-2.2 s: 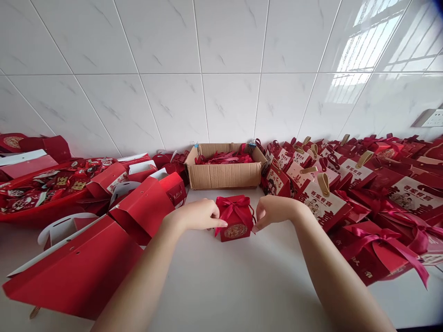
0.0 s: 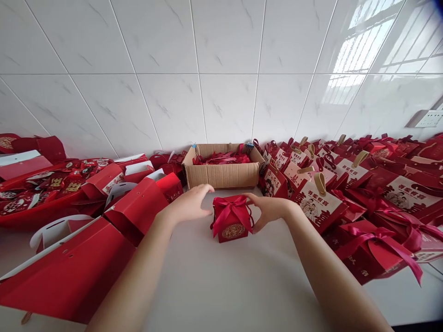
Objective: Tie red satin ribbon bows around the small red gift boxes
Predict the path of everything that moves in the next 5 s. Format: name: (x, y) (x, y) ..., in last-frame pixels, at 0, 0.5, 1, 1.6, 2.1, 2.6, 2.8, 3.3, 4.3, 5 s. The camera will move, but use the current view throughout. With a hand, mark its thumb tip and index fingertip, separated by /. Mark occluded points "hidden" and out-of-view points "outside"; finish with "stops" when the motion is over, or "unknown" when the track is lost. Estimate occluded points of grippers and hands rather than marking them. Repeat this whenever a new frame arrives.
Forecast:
small red gift box with satin bow: (231, 219) (238, 211) (238, 213) (240, 213) (244, 202) (252, 198) (259, 192) stops
red gift box with clear window: (137, 210) (137, 210) (137, 210) (137, 210) (137, 210) (137, 210) (137, 210) (147, 214) (235, 225) (231, 234)
left hand: (213, 214)/(216, 196) (228, 233)/(230, 198) (234, 230)/(225, 193) (233, 230)/(225, 195) (227, 214)/(224, 208) (236, 230)/(239, 210) (223, 217)/(226, 205) (143, 200)/(118, 184) (260, 226)/(240, 191) (217, 209)/(219, 211)
right hand: (257, 228)/(241, 197) (247, 228)/(247, 194) (248, 229)/(250, 192) (247, 232)/(252, 193) (248, 216)/(258, 190) (258, 206)/(274, 184) (246, 225)/(247, 209) (240, 232)/(231, 216) unknown

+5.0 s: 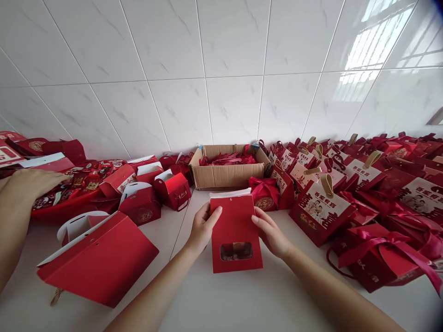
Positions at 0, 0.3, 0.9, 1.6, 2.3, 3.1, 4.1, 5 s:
red gift box with clear window: (235, 232) (237, 235) (239, 231) (242, 239) (240, 233) (249, 217) (261, 216) (255, 217)
cardboard box of red ribbons: (229, 167) (229, 167) (229, 167) (229, 167) (229, 167) (231, 167) (227, 179) (207, 175)
left hand: (222, 209)/(223, 210) (223, 211)/(221, 217) (223, 217)/(226, 209) (209, 247)/(217, 203) (207, 225)/(211, 197) (208, 175)/(206, 173) (226, 205)/(229, 186) (230, 186)/(219, 181)
right hand: (252, 218)/(244, 210) (255, 213)/(255, 209) (267, 213)/(253, 208) (270, 245)/(268, 232) (270, 235)/(262, 225) (258, 220)/(267, 203) (270, 212)/(283, 200) (261, 216)/(274, 202)

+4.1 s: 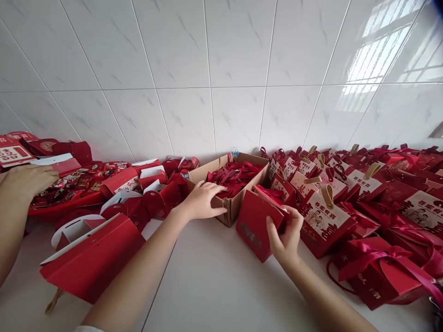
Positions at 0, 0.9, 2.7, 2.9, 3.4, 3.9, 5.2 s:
cardboard box of red ribbons: (228, 184) (210, 179) (197, 179) (196, 180) (199, 182) (213, 182) (214, 179)
dark red strap with flower-shaped end: hidden hidden hidden hidden (200, 161) (281, 292) (240, 274)
left hand: (226, 210)/(229, 192) (230, 191)/(220, 186) (217, 224)/(219, 220) (216, 223)/(218, 218) (216, 222)/(216, 218) (219, 207)/(216, 207) (230, 193)/(230, 186)
right hand: (269, 219)/(283, 208) (260, 224)/(274, 210) (196, 177)/(199, 169) (202, 185)/(207, 180) (222, 172)/(218, 170) (297, 300)/(290, 298) (244, 287)/(245, 291)

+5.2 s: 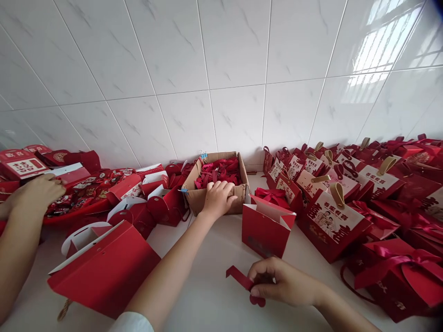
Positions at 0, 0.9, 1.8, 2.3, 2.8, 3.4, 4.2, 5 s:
red gift box with clear window: (267, 229) (271, 232) (253, 254) (252, 253) (251, 252) (252, 251) (227, 226) (232, 230)
dark red strap with flower-shaped end: (246, 283) (237, 287) (237, 287) (237, 287) (237, 287) (237, 287) (228, 272) (236, 274)
left hand: (234, 196)/(233, 189) (253, 236)/(256, 222) (232, 241)/(242, 235) (234, 240)/(241, 233) (229, 235)/(229, 214) (247, 235)/(248, 230) (211, 214)/(211, 210) (218, 219)/(218, 214)
right hand: (251, 296)/(252, 300) (301, 230)/(310, 227) (280, 249)/(271, 240) (276, 243)/(271, 247) (277, 244)/(275, 253) (275, 244)/(273, 250) (243, 296)/(236, 298) (260, 277)/(246, 288)

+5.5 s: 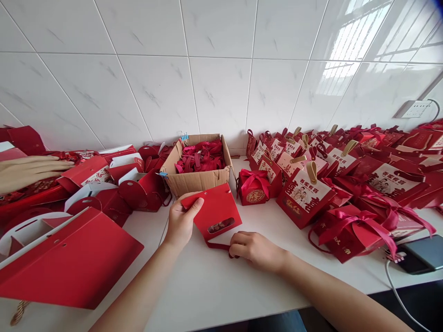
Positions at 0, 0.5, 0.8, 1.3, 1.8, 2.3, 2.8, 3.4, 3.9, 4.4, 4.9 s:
red gift box with clear window: (215, 211) (216, 211) (215, 211) (215, 210) (213, 209) (204, 204) (205, 204) (206, 204) (222, 220) (234, 216) (234, 215)
dark red strap with flower-shaped end: (222, 246) (223, 242) (228, 235) (236, 219) (241, 207) (244, 216) (241, 208) (241, 199) (258, 212) (226, 253) (228, 253)
left hand: (201, 200)/(201, 195) (202, 199)/(201, 195) (201, 199)/(200, 194) (201, 200)/(200, 194) (199, 198)/(198, 193) (189, 190)/(186, 188) (190, 192)/(188, 190) (190, 193)/(189, 190) (215, 209)/(215, 203) (236, 236)/(243, 226) (236, 235)/(242, 226)
right hand: (240, 250)/(232, 258) (241, 246)/(234, 255) (245, 240)/(242, 252) (254, 222)/(267, 232) (256, 211)/(252, 199) (258, 205)/(256, 203) (252, 207)/(252, 205) (251, 208)/(252, 205) (268, 226)/(266, 224) (249, 229)/(245, 235) (252, 227)/(247, 230)

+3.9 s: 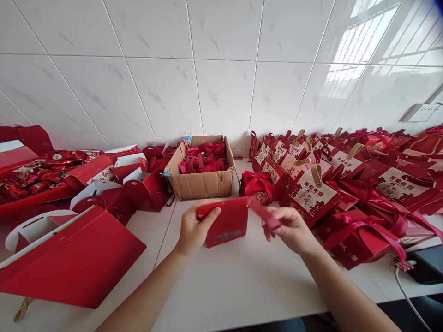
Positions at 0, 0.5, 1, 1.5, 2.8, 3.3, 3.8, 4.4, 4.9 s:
red gift box with clear window: (226, 221) (238, 218) (239, 217) (243, 240) (253, 233) (252, 240) (249, 241) (251, 244) (249, 250)
dark red strap with flower-shaped end: (263, 214) (231, 257) (234, 258) (258, 258) (248, 242) (249, 245) (250, 243) (252, 246) (259, 256)
white card with red printed illustration: hidden hidden hidden hidden hidden (195, 113) (217, 186) (234, 210) (250, 234)
left hand: (219, 210)/(219, 204) (240, 238)/(247, 228) (240, 238)/(247, 228) (240, 226)/(242, 223) unknown
right hand: (273, 229)/(270, 227) (254, 232)/(249, 237) (256, 230)/(252, 233) (275, 234)/(273, 233) (274, 230)/(270, 228) (273, 231)/(271, 233) (272, 230)/(271, 232) (273, 229)/(271, 231) (278, 236)/(276, 237)

